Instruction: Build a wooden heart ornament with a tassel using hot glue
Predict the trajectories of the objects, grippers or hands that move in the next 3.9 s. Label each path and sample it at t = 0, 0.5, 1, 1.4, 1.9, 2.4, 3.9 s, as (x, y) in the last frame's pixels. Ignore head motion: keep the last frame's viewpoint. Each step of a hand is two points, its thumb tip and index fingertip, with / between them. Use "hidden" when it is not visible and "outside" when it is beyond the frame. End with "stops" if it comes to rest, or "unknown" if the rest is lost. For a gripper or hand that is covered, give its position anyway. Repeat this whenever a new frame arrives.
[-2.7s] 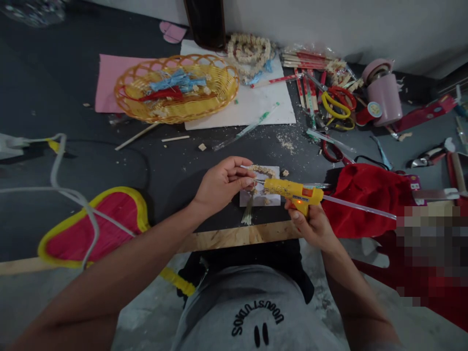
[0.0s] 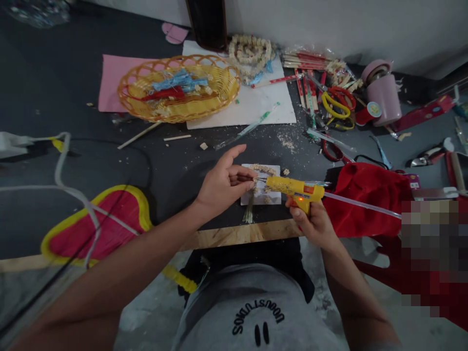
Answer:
yellow hot glue gun: (298, 190) (298, 191) (316, 173) (317, 138) (312, 143) stops
short wooden stick: (178, 137) (178, 137) (178, 137) (178, 137) (178, 137) (186, 130) (266, 185)
left hand: (255, 184)/(244, 147) (257, 183)/(248, 152) (256, 182)/(248, 153) (257, 183)/(250, 156) (260, 189)/(255, 177) (257, 187)/(254, 172) (262, 184)/(254, 163)
right hand: (293, 210)/(287, 207) (294, 211)/(287, 210) (320, 182)/(312, 184) (318, 140)/(319, 155) unknown

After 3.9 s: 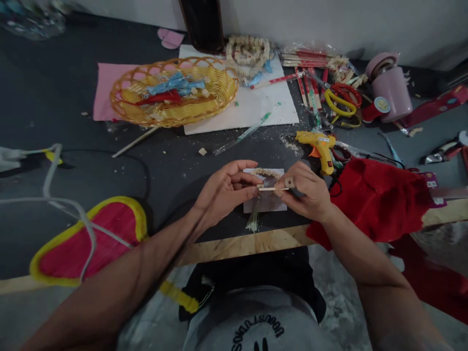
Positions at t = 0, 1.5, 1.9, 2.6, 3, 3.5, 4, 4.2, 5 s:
green tassel with wooden bead: (254, 213) (254, 212) (255, 212) (254, 212) (255, 212) (254, 212) (255, 210) (254, 207) (251, 188)
short wooden stick: (271, 189) (273, 186) (273, 186) (272, 189) (270, 190) (265, 191) (262, 195) (273, 206) (268, 155)
left hand: (266, 190)/(256, 167) (264, 189)/(258, 167) (265, 189)/(257, 167) (266, 190)/(257, 168) (265, 189)/(257, 166) (261, 188)/(255, 166) (260, 184)/(252, 164) (258, 182)/(250, 162) (253, 175)/(242, 154)
right hand: (276, 192)/(278, 194) (278, 190)/(278, 190) (278, 190)/(278, 191) (277, 193)/(278, 198) (276, 195)/(278, 200) (276, 196)/(274, 200) (272, 204)/(271, 208) (279, 210)/(284, 213) (251, 180)/(256, 183)

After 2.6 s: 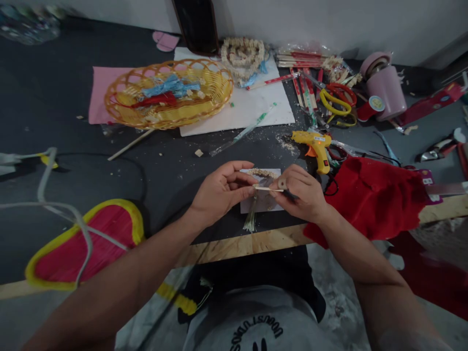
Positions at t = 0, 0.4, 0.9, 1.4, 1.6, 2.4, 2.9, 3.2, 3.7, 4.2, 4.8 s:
green tassel with wooden bead: (251, 213) (251, 212) (251, 212) (251, 210) (250, 208) (246, 188) (249, 188) (246, 178) (247, 180) stops
short wooden stick: (268, 189) (267, 190) (262, 191) (258, 195) (269, 206) (263, 155) stops
left hand: (261, 190)/(253, 168) (260, 189)/(253, 166) (257, 188)/(251, 166) (256, 184)/(248, 165) (253, 182)/(246, 162) (247, 175)/(237, 154) (248, 175)/(238, 156) (248, 177)/(238, 155) (249, 180)/(239, 156) (247, 184)/(241, 157) (249, 180)/(238, 161)
right hand: (273, 193)/(274, 198) (272, 194)/(273, 199) (272, 195)/(270, 200) (268, 204)/(267, 208) (274, 210)/(279, 212) (247, 180)/(251, 183) (249, 181)/(248, 180) (248, 182)/(250, 186) (250, 181)/(249, 183) (253, 182)/(249, 185) (249, 184)/(250, 189)

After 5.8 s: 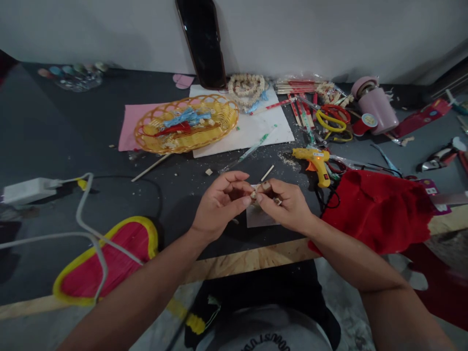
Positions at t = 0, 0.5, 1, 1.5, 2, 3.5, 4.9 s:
green tassel with wooden bead: (254, 198) (253, 199) (253, 199) (253, 199) (252, 199) (280, 245) (277, 246)
left hand: (253, 200)/(246, 178) (256, 201)/(247, 180) (253, 198)/(246, 182) (252, 197)/(245, 178) (248, 193)/(245, 178) (275, 243)/(281, 212) (269, 243)/(286, 207)
right hand: (258, 197)/(257, 201) (255, 199)/(255, 203) (255, 200)/(255, 203) (256, 200)/(255, 203) (255, 199)/(253, 202) (294, 244)/(291, 244) (282, 243)/(281, 247)

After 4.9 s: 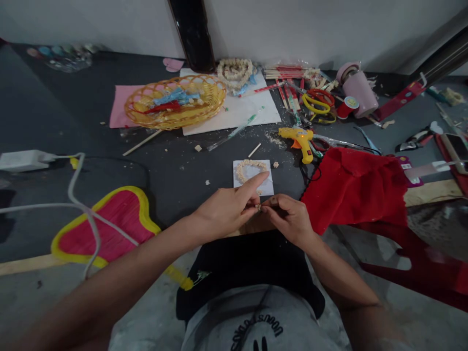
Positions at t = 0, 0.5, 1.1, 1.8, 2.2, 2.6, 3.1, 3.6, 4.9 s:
green tassel with wooden bead: (258, 211) (255, 212) (256, 209) (255, 208) (252, 206) (252, 207) (257, 210) (250, 207) (242, 216)
left hand: (252, 208)/(267, 176) (251, 207)/(265, 174) (249, 206)/(264, 173) (251, 205)/(260, 171) (250, 201)/(250, 160) (245, 204)/(252, 167) (255, 210)/(260, 200) (256, 208)/(254, 202) (248, 203)/(241, 194)
right hand: (263, 207)/(262, 211) (262, 206)/(261, 211) (261, 205)/(259, 209) (258, 204)/(257, 206) (252, 214)/(251, 197) (257, 214)/(253, 206) (259, 212)/(254, 210) (254, 218)/(248, 214) (309, 148)/(309, 147)

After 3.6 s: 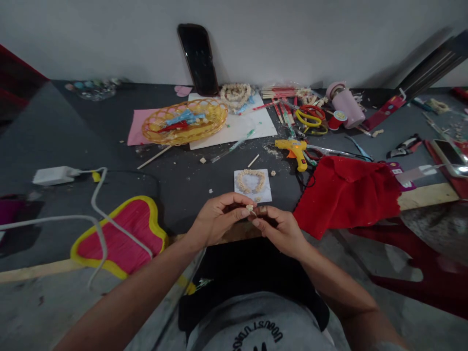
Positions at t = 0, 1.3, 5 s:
yellow hot glue gun: (293, 148) (300, 144) (308, 197)
green tassel with wooden bead: (249, 212) (242, 220) (260, 207)
left hand: (254, 212)/(252, 207) (247, 207)/(241, 200) (268, 199)/(262, 194)
right hand: (253, 221)/(247, 218) (303, 157)/(303, 156) (310, 216)/(302, 221)

